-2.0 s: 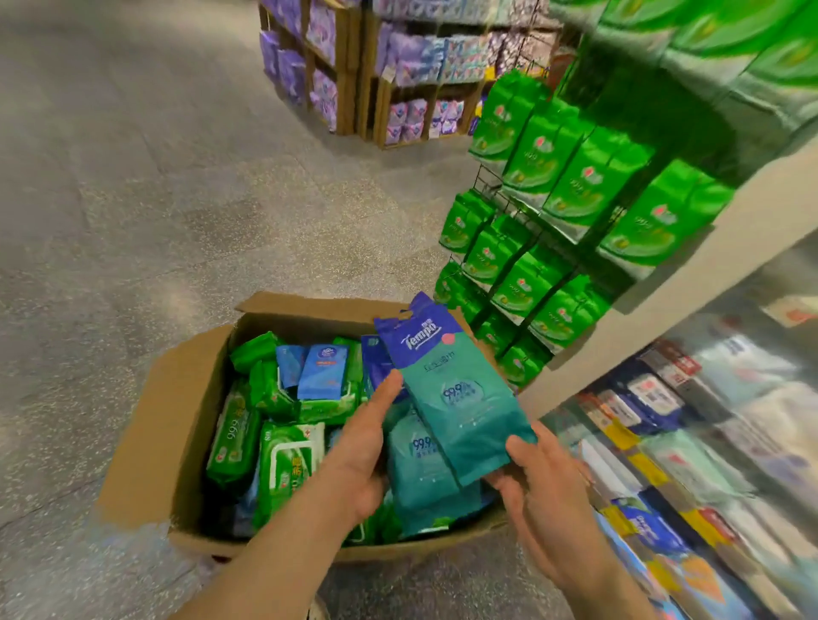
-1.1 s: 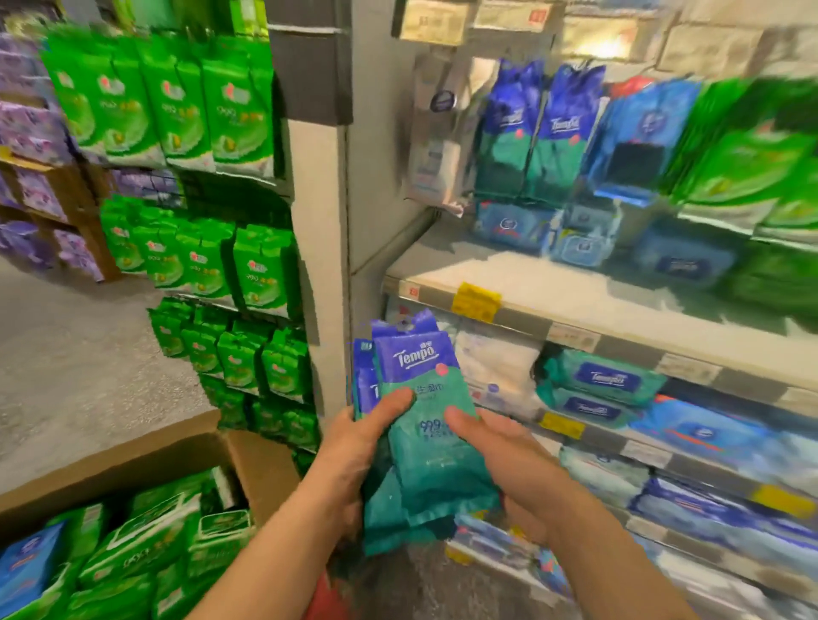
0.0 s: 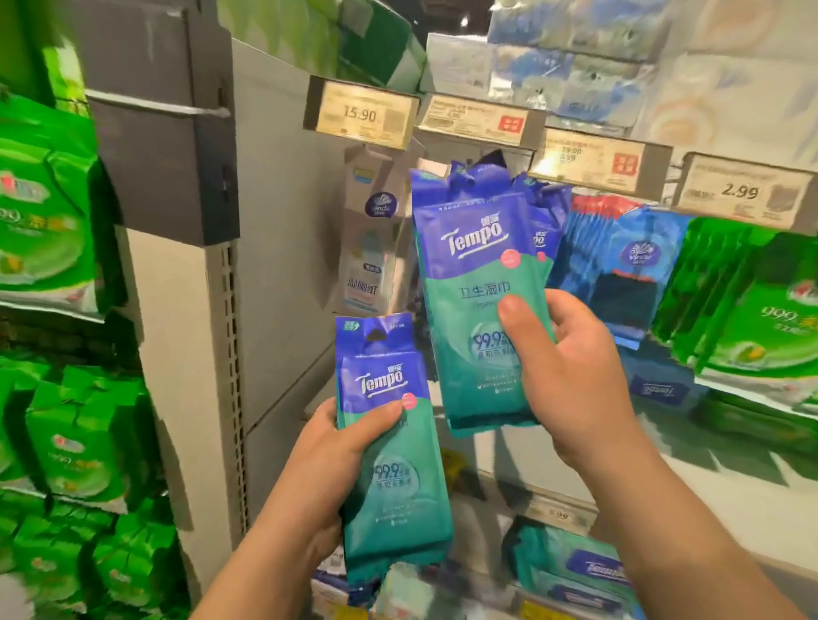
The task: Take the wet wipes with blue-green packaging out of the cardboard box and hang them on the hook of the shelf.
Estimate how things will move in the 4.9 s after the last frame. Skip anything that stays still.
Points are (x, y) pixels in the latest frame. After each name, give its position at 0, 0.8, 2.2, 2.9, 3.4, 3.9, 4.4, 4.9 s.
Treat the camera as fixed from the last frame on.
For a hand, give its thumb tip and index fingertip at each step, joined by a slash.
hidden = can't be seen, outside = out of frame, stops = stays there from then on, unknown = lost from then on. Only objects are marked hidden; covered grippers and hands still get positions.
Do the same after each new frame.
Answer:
blue-green Tempo wet wipes pack: (483, 304) (477, 260) (455, 243) stops
blue-green Tempo wet wipes pack: (390, 447) (386, 411) (417, 395) (556, 298) (553, 295) (574, 277) (552, 292) (573, 269)
left hand: (404, 414)/(396, 401) (402, 382)/(383, 378) (411, 348)/(420, 359) (519, 347)/(523, 321) (528, 318)/(539, 308) (531, 318)/(534, 293) (524, 315)/(540, 302) (536, 297)/(542, 278)
right hand: (508, 299)/(501, 303) (489, 267)/(493, 273) (482, 359)/(477, 363) (549, 357)/(552, 332) (560, 326)/(549, 314) (567, 339)/(564, 310) (553, 328)/(545, 312) (556, 320)/(569, 292)

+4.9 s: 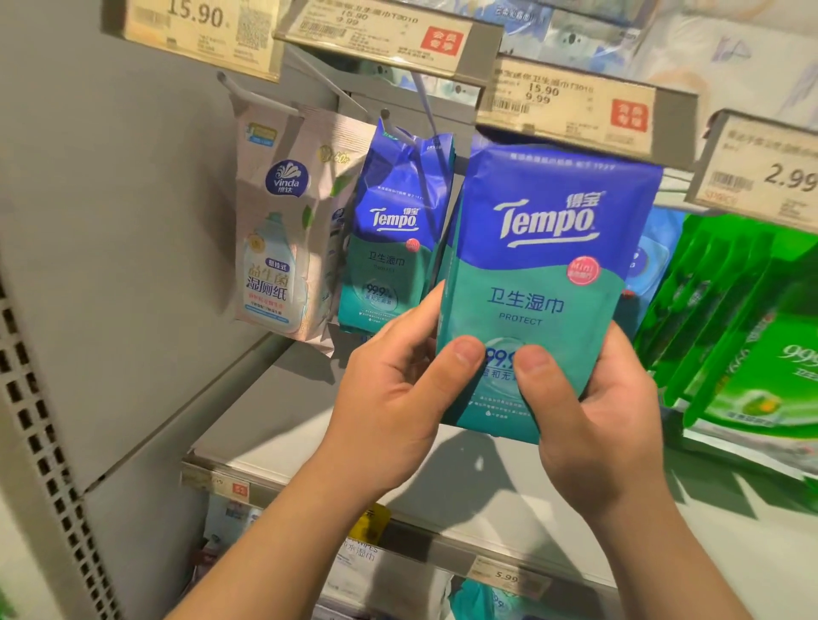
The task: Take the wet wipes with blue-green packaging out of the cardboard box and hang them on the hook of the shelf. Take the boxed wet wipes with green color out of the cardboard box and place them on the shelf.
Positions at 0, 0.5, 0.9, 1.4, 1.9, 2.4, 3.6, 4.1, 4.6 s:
blue-green Tempo wet wipes pack: (537, 281) (514, 295) (502, 281) (488, 256) (480, 255) (480, 255) (480, 255) hidden hidden
left hand: (480, 325)/(492, 294) (466, 331)/(492, 315) (448, 361)/(464, 354) (453, 314)/(461, 343) (444, 364)/(425, 365) (433, 481)/(403, 431) unknown
right hand: (509, 358)/(529, 315) (511, 345)/(501, 327) (473, 373)/(477, 365) (477, 337)/(462, 343) (464, 371)/(468, 375) (486, 477)/(474, 460) unknown

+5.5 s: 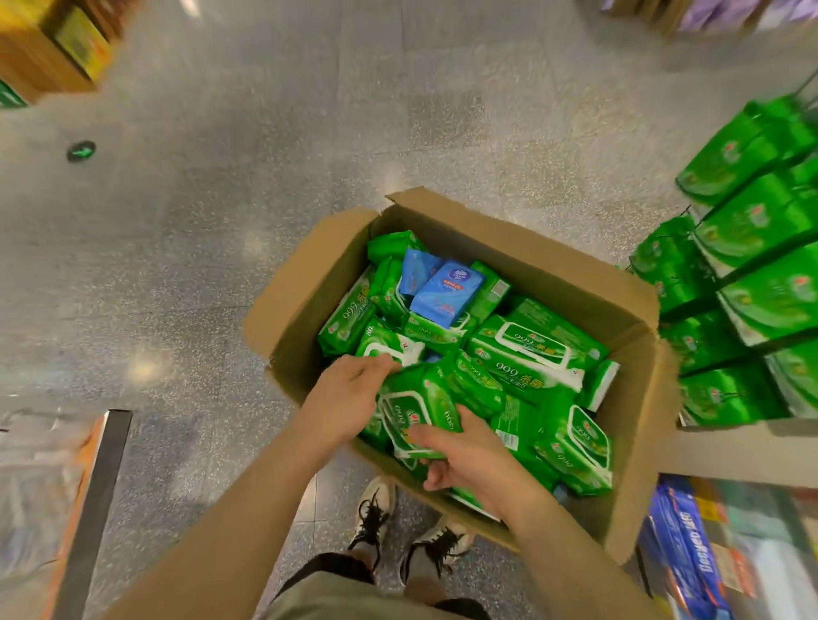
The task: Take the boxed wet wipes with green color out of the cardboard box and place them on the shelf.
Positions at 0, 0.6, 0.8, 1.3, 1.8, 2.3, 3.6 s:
green lidded wet wipes pack: (419, 409) (378, 391) (340, 368) (334, 371) (388, 393) (404, 419) (433, 400)
green lidded wet wipes pack: (473, 381) (473, 381) (458, 382) (459, 392) (454, 356) (458, 390) (413, 357)
left hand: (387, 349)/(400, 368) (386, 377)/(391, 372) (347, 349)/(360, 352) (335, 341)/(357, 356) (402, 310)/(432, 356) (451, 337)/(467, 361) (393, 324)/(425, 331)
right hand: (403, 434)/(426, 416) (458, 390)/(469, 399) (449, 394)/(483, 359) (440, 405)/(462, 364) (465, 399)/(455, 332) (468, 334)/(491, 316) (530, 364)/(556, 345)

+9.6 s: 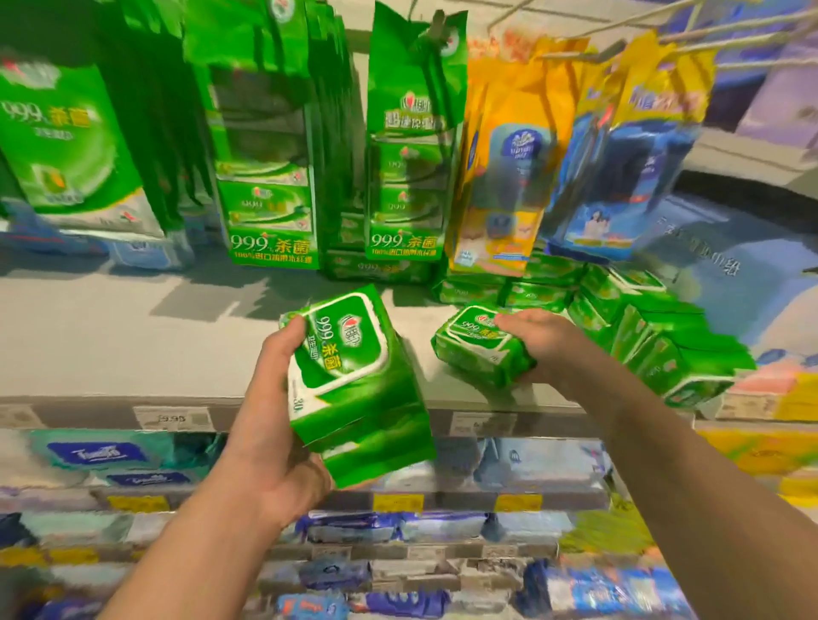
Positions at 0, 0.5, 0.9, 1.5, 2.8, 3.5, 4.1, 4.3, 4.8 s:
green lidded wet wipes pack: (377, 445) (401, 410) (401, 409) (433, 426) (439, 367) (474, 356) (546, 338) (568, 315) (569, 287)
green lidded wet wipes pack: (348, 362) (363, 347) (365, 344) (406, 351) (547, 344) (538, 312) (543, 323) stops
green lidded wet wipes pack: (483, 345) (472, 318) (466, 307) stops
left hand: (303, 313)/(366, 338) (318, 303)/(379, 328) (321, 298)/(382, 324) (366, 302)/(424, 336) (427, 342)/(438, 345) (448, 329)/(461, 336) (502, 308)/(511, 326) (533, 315)/(533, 327) (529, 314)/(520, 325)
right hand: (490, 316)/(494, 325) (463, 337)/(479, 299) (459, 321)/(479, 290) (470, 302)/(469, 304) (550, 362)/(528, 308) (560, 328)/(538, 289) (513, 368)/(514, 312) (550, 363)/(550, 297) (583, 325)/(575, 286)

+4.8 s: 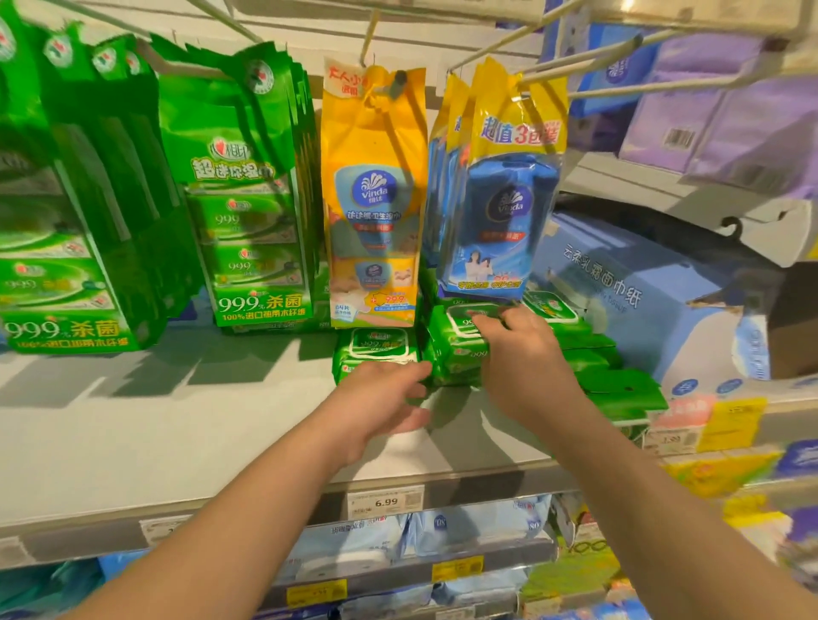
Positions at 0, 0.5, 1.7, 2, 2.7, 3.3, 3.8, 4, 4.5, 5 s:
left hand: (429, 365)/(425, 376) (401, 368)/(349, 345) outside outside outside outside outside outside outside outside
right hand: (496, 367)/(485, 324) (467, 367)/(487, 327) outside outside outside outside outside outside outside outside/(358, 578)

